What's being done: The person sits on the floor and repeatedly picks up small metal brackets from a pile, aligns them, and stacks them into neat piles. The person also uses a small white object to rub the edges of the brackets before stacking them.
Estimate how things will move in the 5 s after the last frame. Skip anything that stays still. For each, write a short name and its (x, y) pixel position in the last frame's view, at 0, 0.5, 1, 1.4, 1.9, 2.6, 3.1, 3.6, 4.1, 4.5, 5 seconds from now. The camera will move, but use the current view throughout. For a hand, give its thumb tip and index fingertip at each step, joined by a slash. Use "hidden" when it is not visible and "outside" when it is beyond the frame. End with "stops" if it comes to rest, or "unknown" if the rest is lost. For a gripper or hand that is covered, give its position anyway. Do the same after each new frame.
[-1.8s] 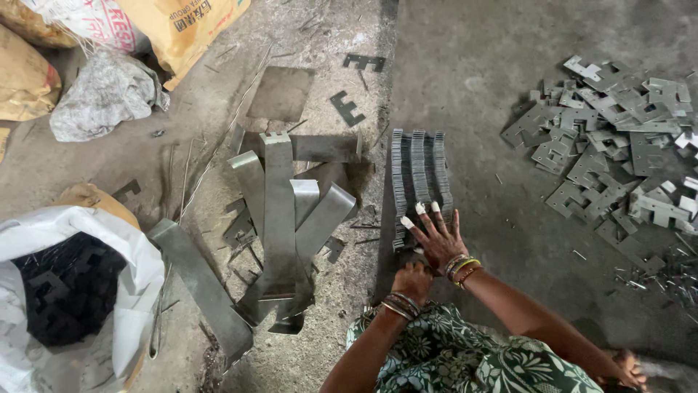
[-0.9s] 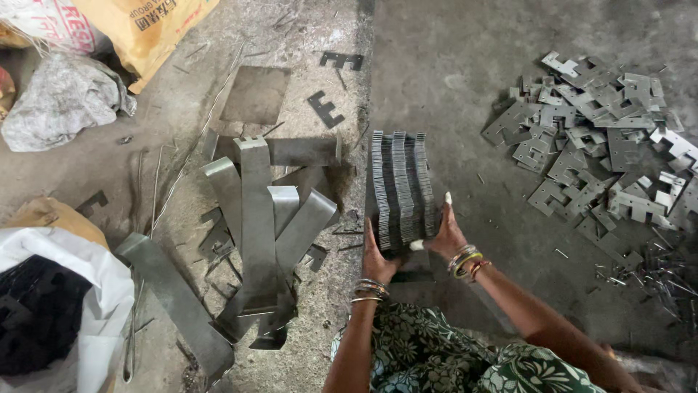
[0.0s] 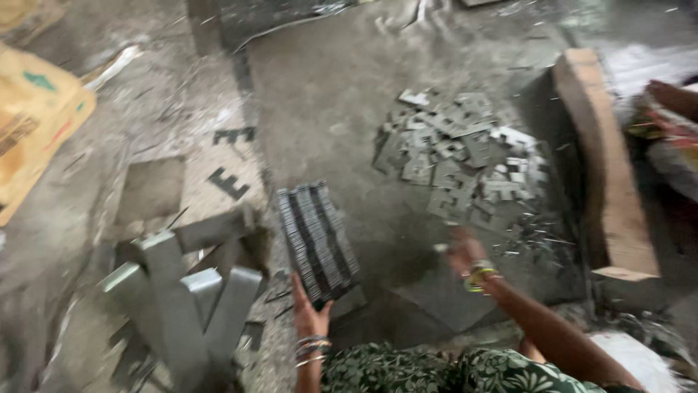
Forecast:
bent U-shaped metal wire: hidden (562, 200) (561, 202) (511, 244) (508, 182) (483, 178) (518, 215) (496, 275) (491, 203) (486, 236) (459, 135)
loose pile of E-shaped metal plates: (460, 158) (460, 158) (460, 158) (454, 157) (452, 166) (446, 165) (449, 176) (447, 180) (440, 176) (439, 182) (426, 183)
left hand: (335, 302)/(292, 274) (332, 289)/(290, 271) (331, 291)/(304, 273) (343, 290)/(322, 273) (345, 294)/(326, 279) (353, 291)/(341, 279) (363, 291)/(354, 279) (370, 293)/(361, 281) (369, 297)/(359, 285) (372, 297)/(364, 286) (354, 305)/(349, 296)
right hand: (442, 235)/(448, 226) (558, 265)/(570, 253) (555, 248)/(576, 240) (499, 301)/(507, 281) (503, 213)/(512, 198) (473, 214)/(475, 202) (502, 237)/(502, 243) (455, 298)/(461, 301) (476, 216)/(474, 224) (474, 282)/(477, 283) (451, 149)/(453, 148)

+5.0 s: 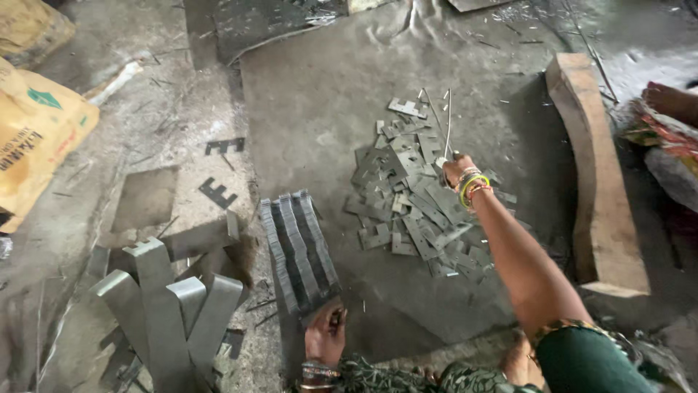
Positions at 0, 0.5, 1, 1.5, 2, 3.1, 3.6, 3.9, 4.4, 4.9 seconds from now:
bent U-shaped metal wire: (446, 142) (468, 219) (527, 226) (550, 222) stops
small bunch of E-shaped metal plates: hidden hidden hidden hidden (401, 308) (400, 306) (389, 312) (385, 307) (394, 315) (399, 314)
loose pile of E-shaped metal plates: (414, 191) (429, 208) (423, 213) stops
left hand: (342, 313)/(338, 304) (352, 305)/(347, 300) (356, 313)/(351, 306) (396, 300)/(394, 297) (383, 287)/(389, 293) (383, 287)/(384, 285) (388, 290)/(391, 291) (390, 296)/(380, 289) (378, 289)/(389, 289) (383, 290)/(400, 291)
right hand: (440, 156)/(444, 154) (487, 281)/(496, 256) (541, 286)/(554, 266) (454, 259)/(447, 237) (433, 281)/(418, 266) (428, 287)/(423, 262) (436, 301)/(428, 277) (439, 287)/(431, 263) (439, 295)/(431, 279) (465, 304)/(468, 291)

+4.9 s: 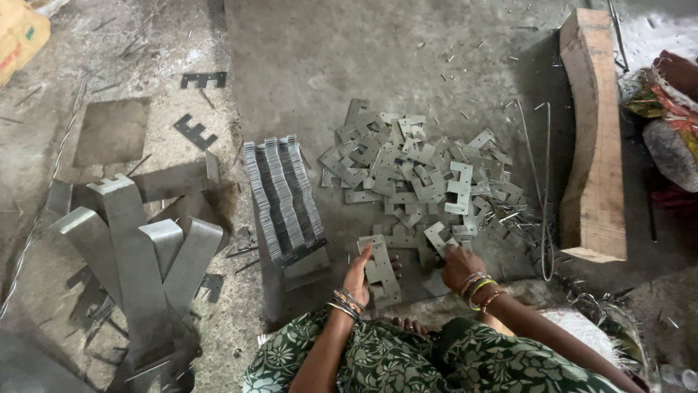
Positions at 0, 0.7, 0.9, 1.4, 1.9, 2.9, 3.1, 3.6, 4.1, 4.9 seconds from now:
small bunch of E-shaped metal plates: (380, 271) (377, 266) (378, 266) (365, 267) (369, 266) (369, 271) (370, 274) (371, 275) (370, 277) (383, 271)
left hand: (367, 246)/(382, 249) (346, 244)/(352, 243) (346, 242)/(350, 240) (340, 248)/(367, 246) (350, 252)/(360, 253) (364, 262)/(360, 253) (363, 262)/(364, 256) (366, 263)/(366, 261) (356, 260)/(371, 264) (364, 256)/(379, 256)
right hand: (444, 265)/(448, 253) (448, 262)/(437, 244) (432, 256)/(417, 241) (401, 236)/(396, 218) (444, 188)/(451, 162) (442, 201)/(449, 179) (417, 229)/(414, 203) (432, 211)/(419, 193) (416, 232)/(405, 213) (443, 226)/(434, 213)

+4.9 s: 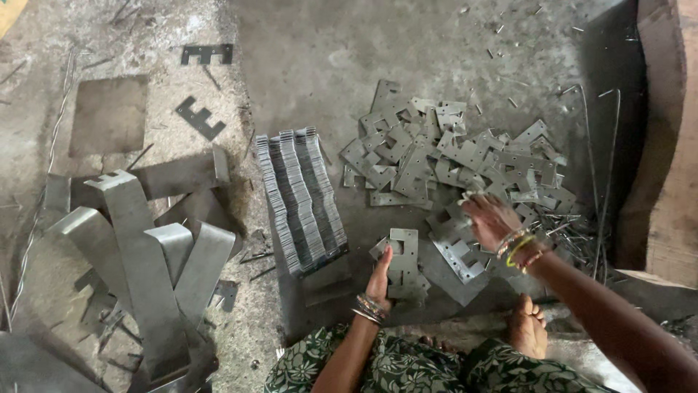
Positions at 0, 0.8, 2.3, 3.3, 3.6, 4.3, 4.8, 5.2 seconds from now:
left hand: (383, 250)/(398, 247) (398, 250)/(404, 244) (423, 264)/(421, 257) (401, 258)/(406, 251) (402, 260)/(405, 251) (396, 249)/(394, 242) (395, 251)/(399, 239) (397, 247)/(403, 242)
right hand: (471, 223)/(463, 207) (497, 207)/(476, 184) (422, 262)/(425, 248) (484, 214)/(477, 195) (480, 215)/(467, 201) (463, 259)/(458, 240) (464, 257)/(465, 238) (490, 223)/(512, 197)

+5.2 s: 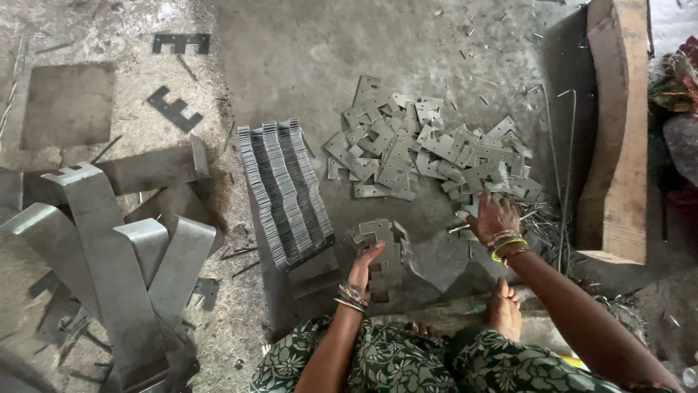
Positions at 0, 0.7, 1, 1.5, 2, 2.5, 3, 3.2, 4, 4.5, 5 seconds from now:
small bunch of E-shaped metal plates: (382, 258) (386, 257) (376, 259) (384, 254) (395, 269) (393, 267) (377, 256) (369, 255) (423, 261) (407, 246) (415, 245)
left hand: (377, 242)/(382, 238) (373, 236)/(377, 233) (357, 236)/(363, 232) (384, 237)/(384, 231) (408, 259)/(400, 244) (401, 256)/(396, 247) (382, 251)/(378, 240) (373, 253)/(375, 245) (406, 256)/(405, 249) (377, 247)/(373, 221) (368, 222)/(386, 209)
right hand: (464, 216)/(483, 191) (457, 229)/(454, 213) (420, 249)/(428, 225) (434, 247)/(436, 233) (407, 248)/(406, 235) (409, 261)/(421, 227) (510, 227)/(515, 204) (471, 233)/(472, 218) (428, 275)/(433, 229) (423, 257)/(434, 227) (437, 260)/(449, 224)

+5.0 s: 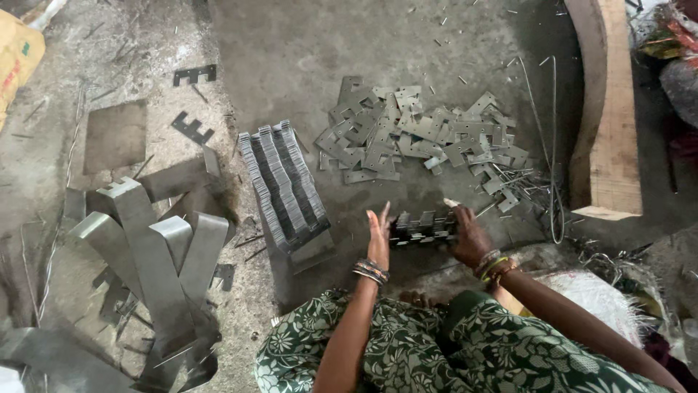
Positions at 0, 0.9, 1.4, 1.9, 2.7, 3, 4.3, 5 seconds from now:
small bunch of E-shaped metal plates: (421, 228) (425, 239) (423, 237) (435, 229) (424, 215) (342, 235) (328, 243) (322, 243)
left hand: (370, 210)/(390, 198) (391, 197)/(401, 190) (398, 211)/(401, 201) (305, 245)/(264, 219) (318, 236)/(290, 215) (316, 239)/(284, 222) (292, 229)/(284, 220) (300, 228)/(297, 243)
right hand: (445, 242)/(454, 205) (452, 247)/(443, 217) (438, 252)/(434, 219) (446, 241)/(445, 220) (432, 230)/(431, 209) (367, 239)/(356, 214) (342, 247)/(337, 202) (342, 240)/(315, 218)

